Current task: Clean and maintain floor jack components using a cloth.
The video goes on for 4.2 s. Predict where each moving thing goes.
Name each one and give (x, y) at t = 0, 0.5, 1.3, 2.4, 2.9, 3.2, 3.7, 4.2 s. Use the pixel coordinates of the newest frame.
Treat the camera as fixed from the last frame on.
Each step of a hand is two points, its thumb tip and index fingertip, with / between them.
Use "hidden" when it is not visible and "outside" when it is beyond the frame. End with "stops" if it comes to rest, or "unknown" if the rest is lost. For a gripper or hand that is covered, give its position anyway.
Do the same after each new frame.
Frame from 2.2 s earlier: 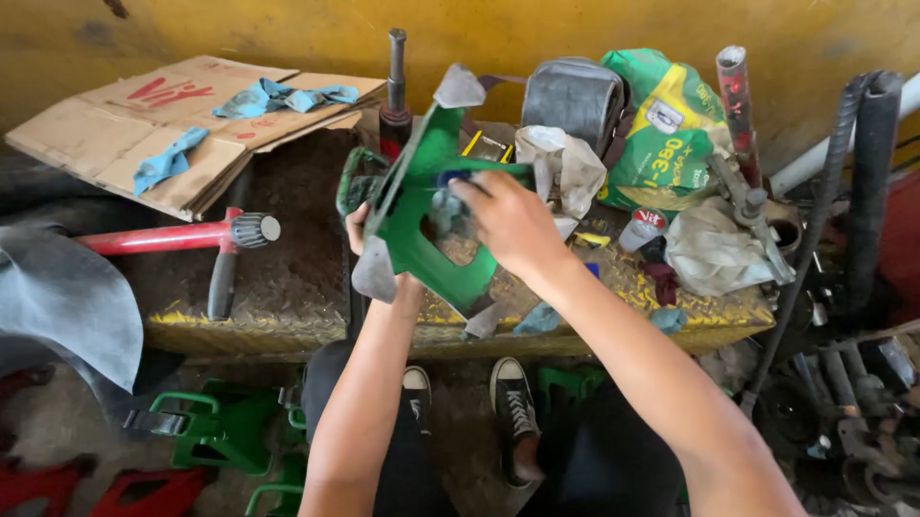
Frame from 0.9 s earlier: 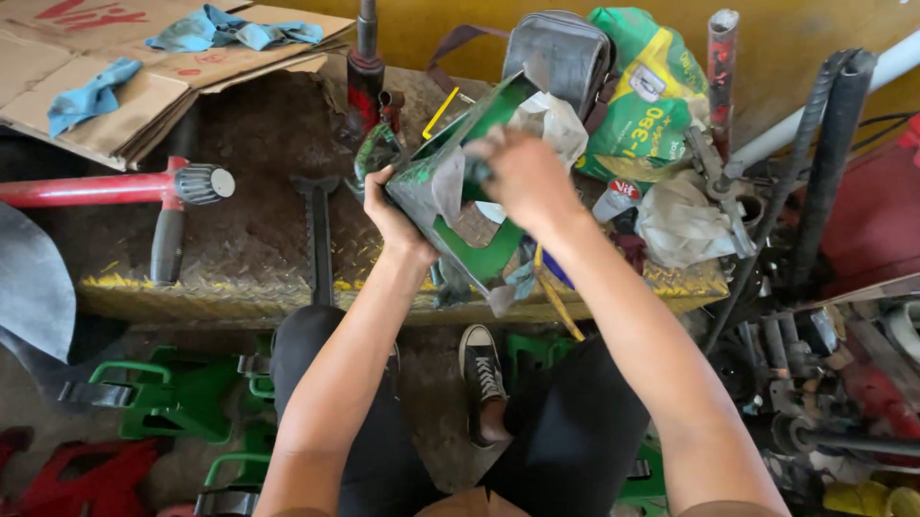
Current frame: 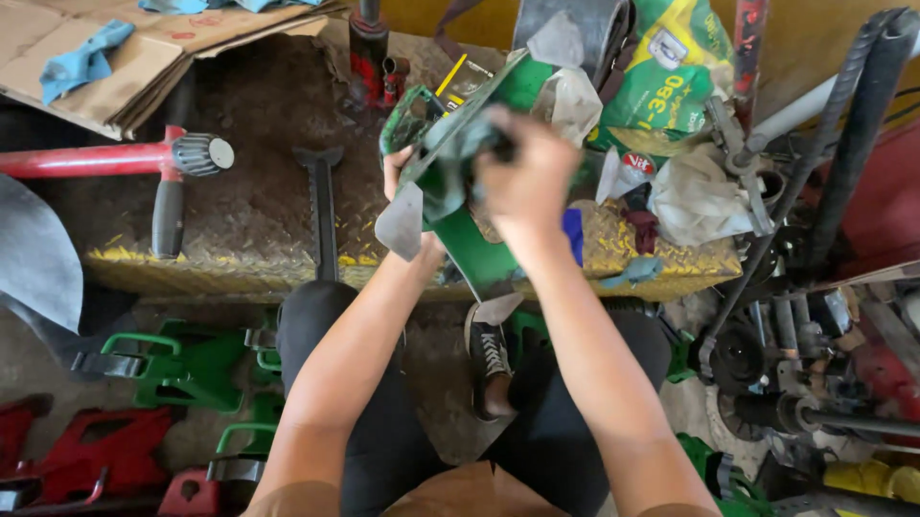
green metal jack stand base: (457, 180) (446, 174) (406, 149) (444, 139) (435, 150) (442, 147) (452, 170) (442, 171)
crumpled light blue cleaning cloth: (463, 161) (466, 257) (349, 230) (376, 159) (436, 217) (432, 228) (444, 230) (417, 200)
left hand: (407, 153)/(438, 137) (391, 150)/(448, 143) (387, 184)/(409, 162) (427, 168)/(422, 144) (374, 158)/(396, 142) (378, 153)/(410, 137) (394, 158)/(421, 151) (401, 167)/(415, 158)
right hand: (492, 149)/(492, 114) (440, 213)/(433, 193) (384, 208)/(367, 176) (410, 149)/(392, 124) (468, 211)/(442, 162) (435, 240)/(428, 177) (462, 223)/(447, 181) (440, 192)/(417, 160)

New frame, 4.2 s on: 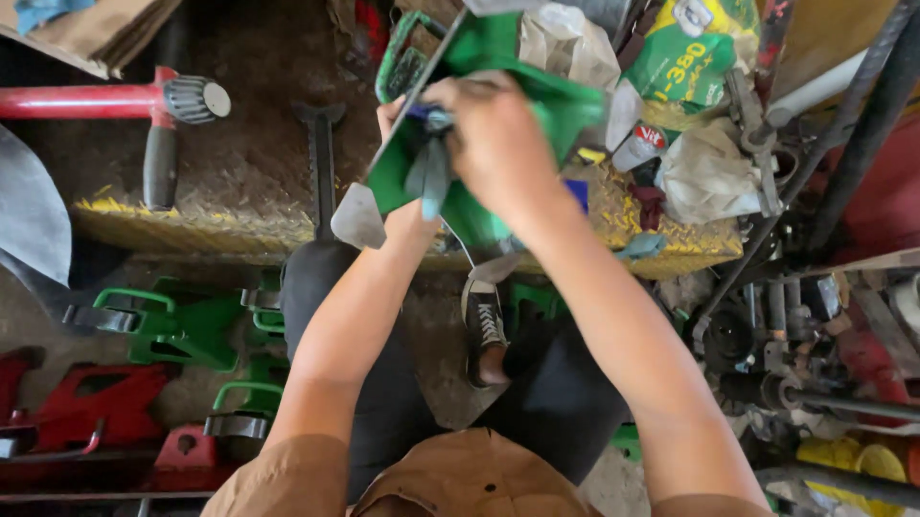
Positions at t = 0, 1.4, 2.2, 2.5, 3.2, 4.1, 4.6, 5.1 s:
green metal jack stand base: (457, 122) (469, 164) (458, 173) (422, 156) (441, 163) (439, 179) stops
crumpled light blue cleaning cloth: (430, 155) (449, 176) (471, 271) (540, 219) (548, 225) (545, 230) (525, 249) (503, 260)
toothed steel ratchet bar with saddle: (321, 169) (321, 169) (321, 169) (321, 169) (321, 169) (321, 169) (321, 169) (369, 171)
left hand: (412, 115)/(428, 105) (400, 138)/(443, 127) (370, 148)/(397, 130) (344, 150)/(364, 132) (428, 183)/(409, 151) (443, 184)/(381, 145) (454, 278)/(417, 245) (335, 215)/(303, 212)
right hand: (455, 147)/(431, 108) (456, 221)/(441, 196) (496, 282)/(471, 251) (552, 230)/(532, 201) (557, 232)/(548, 209) (553, 239)/(546, 216) (537, 250)/(524, 230) (519, 259)/(500, 243)

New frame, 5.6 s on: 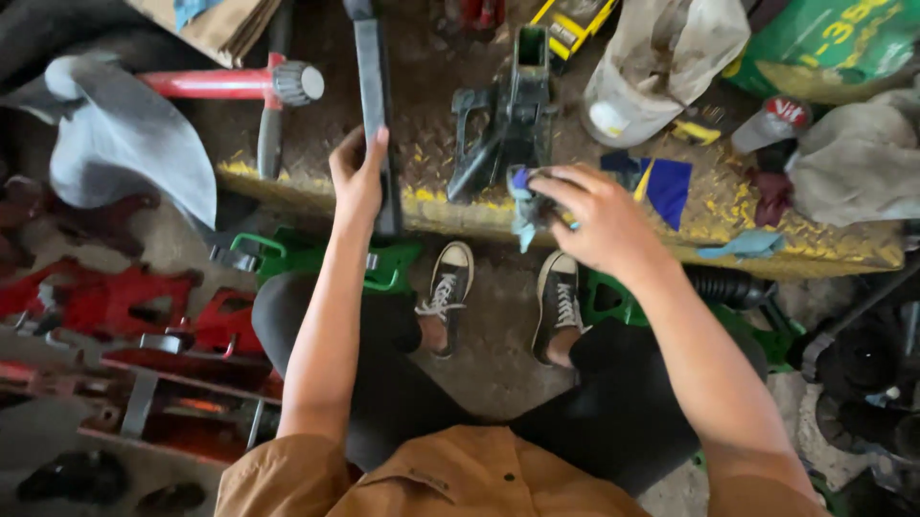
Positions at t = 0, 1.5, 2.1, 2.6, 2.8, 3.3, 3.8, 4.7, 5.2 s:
crumpled light blue cleaning cloth: (526, 201) (458, 206) (461, 293) (453, 317) (488, 245) (496, 191) (472, 247) (578, 185) (539, 213)
toothed steel ratchet bar with saddle: (374, 108) (444, 181) (408, 172) (411, 170) (444, 188) (471, 193) (436, 184) (500, 224) (521, 255)
left hand: (388, 135)/(393, 139) (437, 185)/(478, 198) (396, 151)/(428, 196) (376, 141)/(443, 151) (399, 177)/(461, 162) (457, 223)/(478, 187) (419, 207)/(439, 171) (499, 257)/(491, 207) (530, 294)/(522, 232)
right hand: (554, 221)/(537, 181) (469, 230)/(462, 202) (453, 308)/(439, 287) (460, 334)/(448, 312) (486, 259)/(482, 238) (488, 214)/(487, 193) (459, 267)/(465, 248) (542, 198)/(539, 171) (525, 244)/(529, 202)

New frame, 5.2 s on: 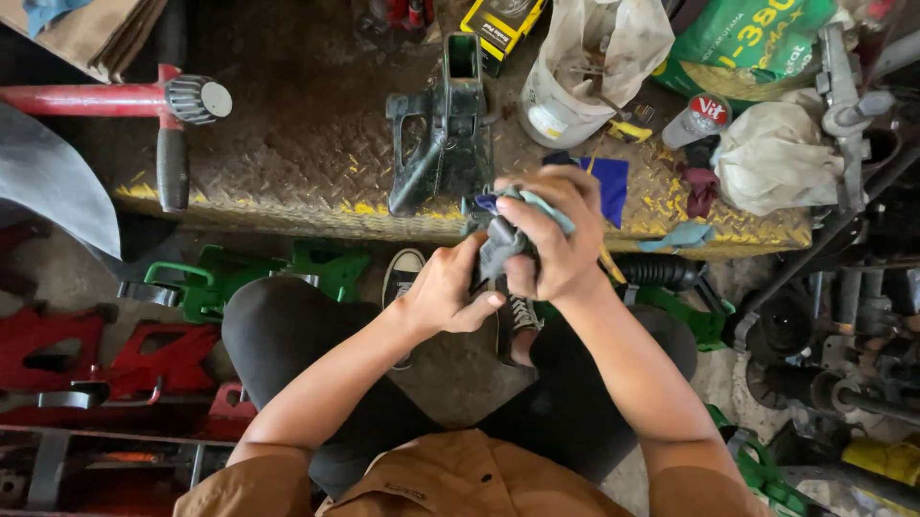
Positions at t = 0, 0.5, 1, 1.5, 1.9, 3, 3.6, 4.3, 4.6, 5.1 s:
crumpled light blue cleaning cloth: (520, 213) (553, 224) (541, 209) (542, 170) (529, 171) (456, 216) (442, 263) (409, 278) (453, 265) (565, 200)
toothed steel ratchet bar with saddle: (496, 256) (506, 257) (485, 277) (486, 281) (488, 257) (436, 256) (397, 232) (296, 219) (303, 212) (342, 206)
left hand: (505, 294)/(491, 232) (496, 279)/(505, 239) (476, 239)/(516, 261) (475, 226)/(521, 279) (475, 222)/(503, 270) (386, 244)/(456, 215) (374, 184)/(432, 211) (173, 146)/(226, 151) (177, 148)/(221, 126) (266, 135)/(277, 137)
right hand: (508, 246)/(508, 202) (578, 195)/(558, 196) (603, 175)/(565, 190) (589, 165)/(547, 154) (556, 171)/(493, 144) (457, 223)/(456, 211) (396, 314)/(361, 303) (434, 287)/(402, 262) (462, 251)/(449, 241) (588, 179)/(585, 167)

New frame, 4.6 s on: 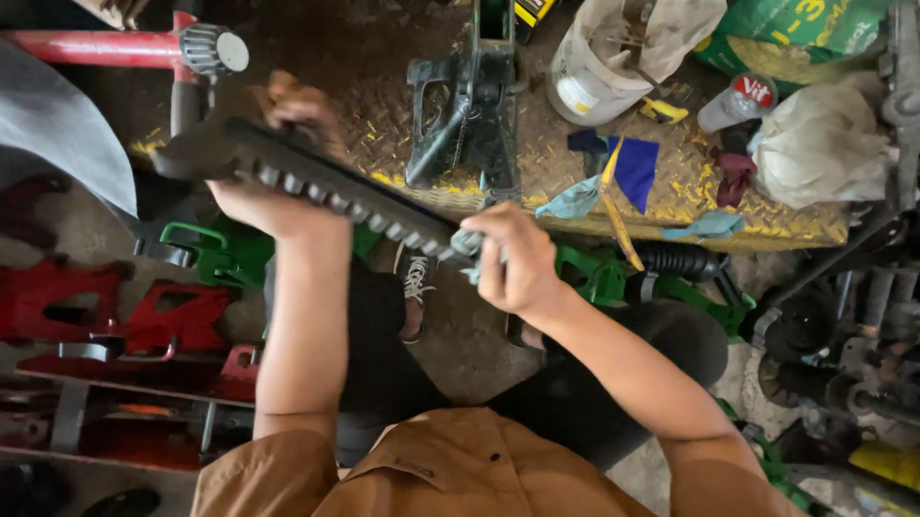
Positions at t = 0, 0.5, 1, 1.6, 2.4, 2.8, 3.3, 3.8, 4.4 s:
crumpled light blue cleaning cloth: (469, 247) (593, 185) (543, 236) (489, 232) (459, 238) (496, 213) (528, 194) (567, 231) (532, 251)
toothed steel ratchet bar with saddle: (316, 184) (357, 179) (422, 204) (364, 170) (318, 156) (451, 190) (478, 225) (500, 275) (496, 318)
left hand: (188, 109)/(234, 88) (280, 100)/(292, 103) (370, 129)/(367, 150) (313, 121)/(316, 134) (178, 131)/(279, 86) (410, 192)/(473, 96) (509, 210)/(515, 192) (504, 205)/(538, 262) (536, 284)/(542, 327)
right hand: (480, 233)/(466, 222) (620, 164)/(616, 150) (582, 184)/(539, 223) (462, 217)/(467, 202) (456, 246)/(456, 208) (481, 223)/(540, 143) (551, 182)/(521, 167) (635, 218)/(573, 213) (561, 181)/(557, 226)

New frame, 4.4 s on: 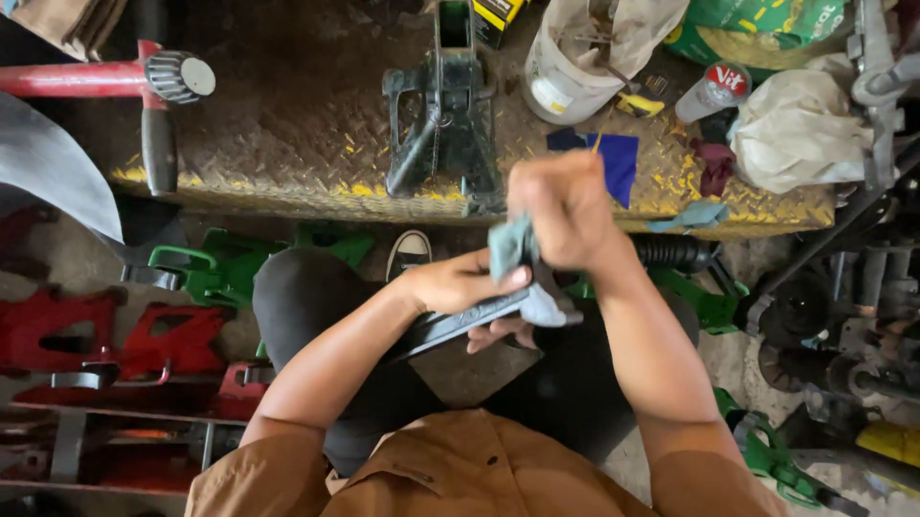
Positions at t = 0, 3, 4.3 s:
green metal jack stand base: (446, 112) (470, 126) (468, 134)
crumpled light blue cleaning cloth: (509, 247) (513, 88) hidden
toothed steel ratchet bar with saddle: (482, 316) (490, 33) (467, 17)
left hand: (518, 279)/(529, 321) outside (508, 66)/outside
right hand: (530, 175)/(534, 220) (491, 67)/(499, 24) (513, 60)/(506, 48)

